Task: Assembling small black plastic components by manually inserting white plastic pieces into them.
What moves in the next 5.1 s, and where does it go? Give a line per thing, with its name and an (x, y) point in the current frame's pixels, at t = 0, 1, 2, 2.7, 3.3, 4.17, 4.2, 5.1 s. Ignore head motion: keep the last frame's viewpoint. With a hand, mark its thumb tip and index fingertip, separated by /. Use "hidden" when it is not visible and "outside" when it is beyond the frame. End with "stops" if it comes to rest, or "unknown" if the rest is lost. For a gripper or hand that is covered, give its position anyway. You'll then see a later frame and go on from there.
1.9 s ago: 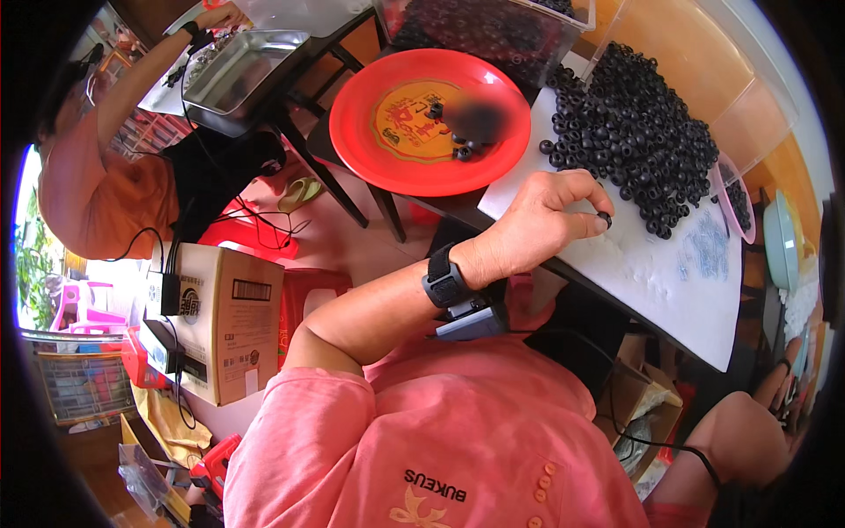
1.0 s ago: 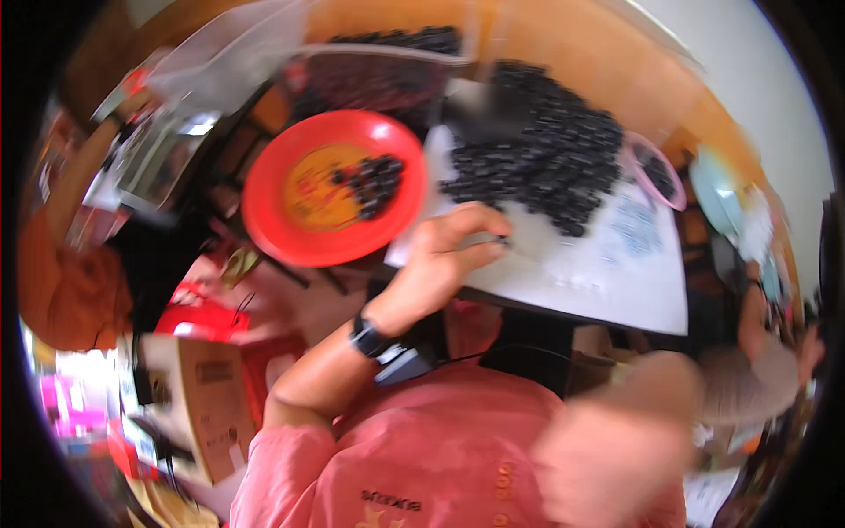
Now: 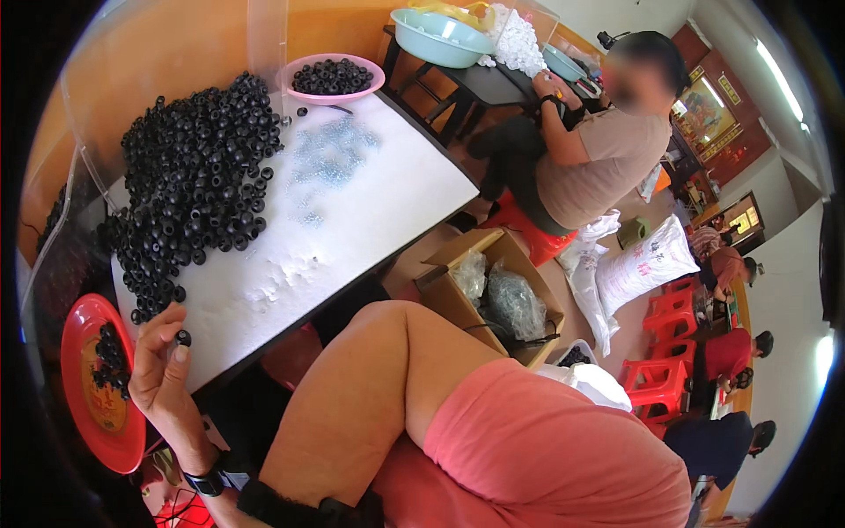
black hollow plastic ball: (182, 338) (181, 322) (181, 323) (187, 319) (187, 316) (212, 308) (211, 308) (220, 310)
black hollow plastic ball: hidden hidden (209, 273) (219, 288) (229, 302) stops
left hand: (183, 349)/(177, 328) (175, 340)/(165, 321) (178, 337)/(170, 318) (185, 332)/(178, 316) (185, 331)/(176, 315) (204, 320)/(202, 297) (203, 321)/(202, 297) (214, 321)/(212, 301)
right hand: outside (186, 252)/(180, 254) (221, 259)/(220, 254) (203, 262)/(195, 259) (272, 296)/(270, 292) (262, 289)/(264, 289) (262, 290)/(263, 290) (219, 303)/(213, 296)

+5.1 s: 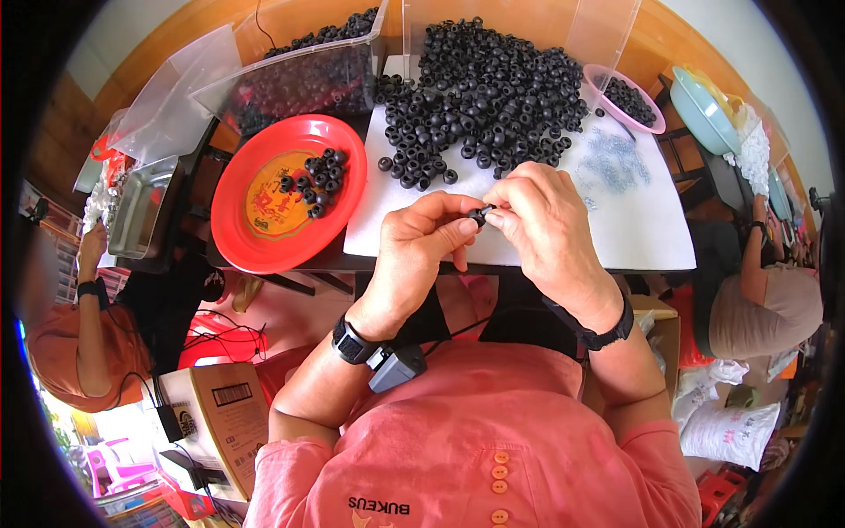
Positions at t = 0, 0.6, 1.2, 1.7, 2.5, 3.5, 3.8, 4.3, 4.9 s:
black hollow plastic ball: (477, 218) (469, 226) (470, 219) (467, 218) (481, 218) (322, 233) (274, 239) stops
small black plastic plug: (506, 213) (506, 213) (506, 213) (506, 213) (506, 213) (506, 213) (507, 219) (516, 220) (500, 230)
left hand: (471, 221)/(479, 206) (469, 226)/(474, 213) (467, 218)/(470, 208) (464, 217)/(466, 209) (478, 222)/(483, 229) (438, 217)/(437, 196) (493, 230)/(498, 213) (504, 227)/(510, 223) (487, 230)/(492, 223)
right hand: (498, 211)/(500, 203) (477, 216)/(488, 216) (485, 213)/(486, 210) (486, 225)/(484, 216) (483, 231)/(499, 216) (685, 471)/(638, 461) (691, 501)/(679, 471) (631, 441)/(631, 443) (511, 231)/(510, 223)

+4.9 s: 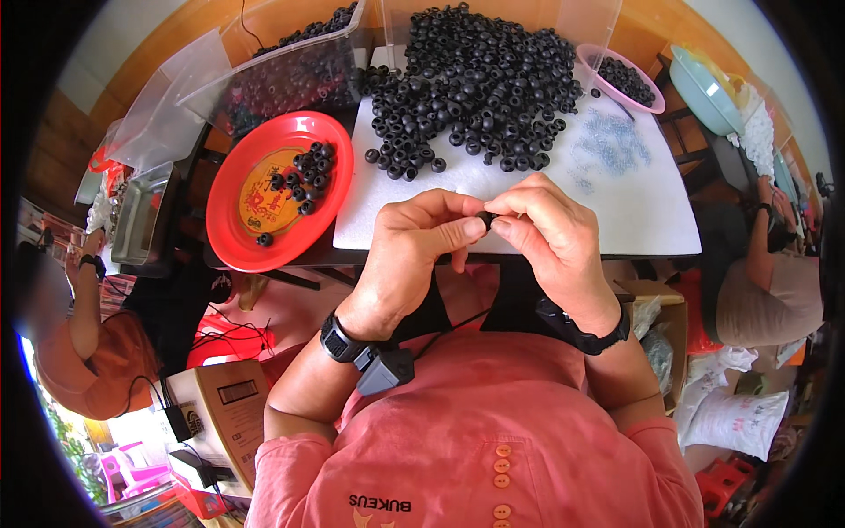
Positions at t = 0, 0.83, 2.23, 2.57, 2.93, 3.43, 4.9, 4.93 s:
black hollow plastic ball: (483, 220) (472, 217) (466, 218) (468, 217) (470, 219) (470, 219) (456, 211) (456, 210)
small black plastic plug: (491, 216) (492, 201) (492, 201) hidden hidden hidden (495, 198) (495, 197)
left hand: (477, 218)/(482, 210) (466, 220)/(474, 209) (457, 220)/(471, 207) (460, 220)/(472, 205) (464, 222)/(473, 207) (466, 222)/(474, 212) (449, 213)/(458, 198) (450, 213)/(459, 198)
right hand: (501, 218)/(499, 209) (505, 194)/(496, 173) (547, 189)/(540, 182) (509, 209)/(507, 204) (490, 217)/(487, 211) (484, 219)/(481, 207) (500, 204)/(505, 204) (500, 204)/(505, 204)

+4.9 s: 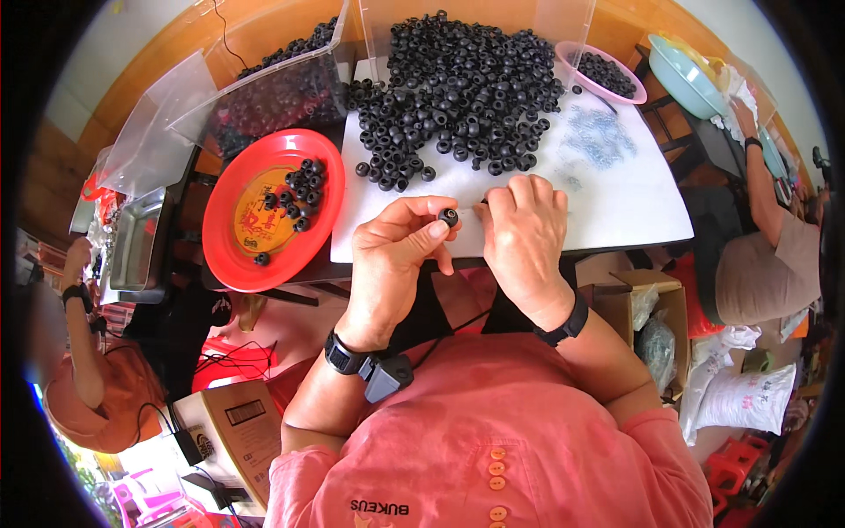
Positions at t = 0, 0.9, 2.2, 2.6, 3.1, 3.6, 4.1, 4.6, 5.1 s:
black hollow plastic ball: (448, 216) (450, 215) (455, 223) (456, 226) (469, 228) (457, 250) (359, 223) (274, 201) hidden
small black plastic plug: (485, 201) (468, 194) (460, 215) (467, 221) (476, 229) (466, 252) hidden hidden hidden
left hand: (442, 220)/(449, 204) (443, 217)/(451, 206) (449, 225)/(451, 215) (453, 224)/(455, 215) (457, 220)/(467, 216) (446, 246)/(459, 244) (431, 254)/(443, 256) (298, 199)/(295, 174) (542, 197)/(551, 189)
right hand: (490, 207)/(495, 206) (472, 197)/(477, 190) (472, 216)/(471, 213) (471, 232)/(471, 221) (465, 232)/(473, 213) (451, 256)/(467, 248) (428, 271)/(454, 271) (561, 194)/(565, 186) (606, 190)/(612, 186)

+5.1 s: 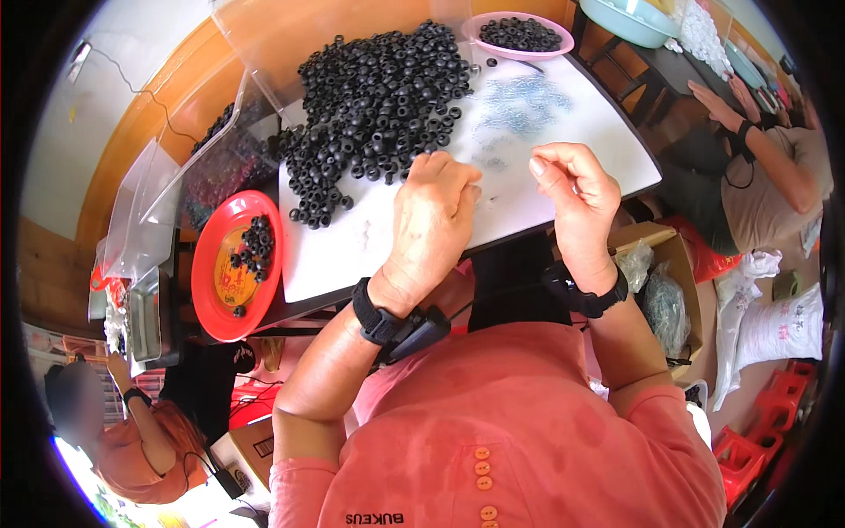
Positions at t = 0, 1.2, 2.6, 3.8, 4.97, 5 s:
left hand: (466, 189)/(473, 178) (475, 201)/(478, 190) (399, 204)/(410, 202) (393, 201)/(406, 208) (404, 207)/(413, 216) (404, 206)/(413, 218)
right hand: (533, 162)/(538, 155) (511, 187)/(512, 178) (422, 206)/(418, 199) (412, 201)/(406, 187) (419, 203)/(409, 191) (421, 203)/(410, 191)

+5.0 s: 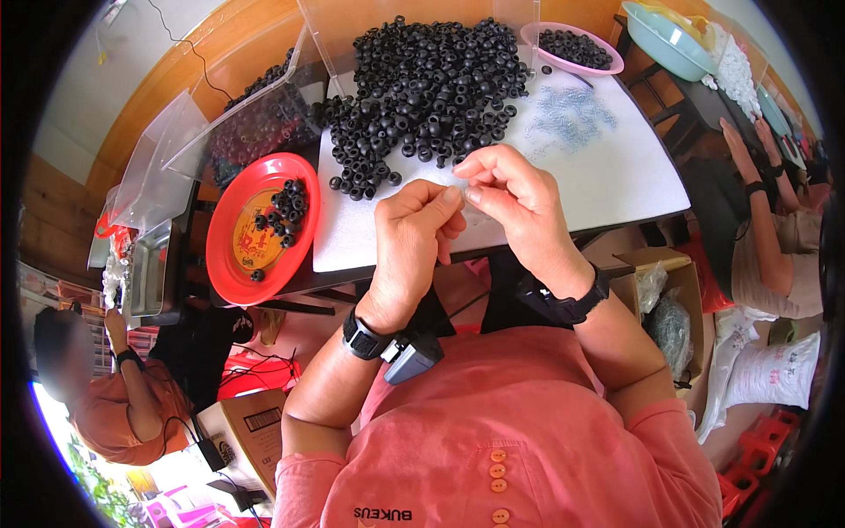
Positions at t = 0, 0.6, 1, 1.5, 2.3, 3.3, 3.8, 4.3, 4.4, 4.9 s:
black hollow plastic ball: (395, 178) (395, 178) (395, 178) (395, 178) (395, 178) (412, 196) (420, 212) (431, 229) (428, 232) (418, 235)
tiny metal spring: (463, 189) (474, 191) (479, 188) (485, 184) (454, 234) (473, 216) (466, 216) (429, 223) (428, 226) hidden
left hand: (454, 191)/(459, 204) (463, 180)/(463, 208) (459, 171)/(456, 200) (459, 181)/(457, 185) (441, 231)/(453, 244) (413, 197)/(409, 187) (420, 212)/(418, 203) (414, 224)/(432, 216) (411, 230)/(430, 219) (408, 233)/(422, 222)
right hand: (473, 190)/(466, 176) (490, 190)/(485, 166) (492, 194)/(490, 169) (494, 187)/(498, 160) (461, 236)/(458, 228) (482, 218)/(482, 209) (476, 218)/(476, 209) (439, 221)/(440, 220) (438, 221)/(440, 219) (427, 241)/(415, 231)

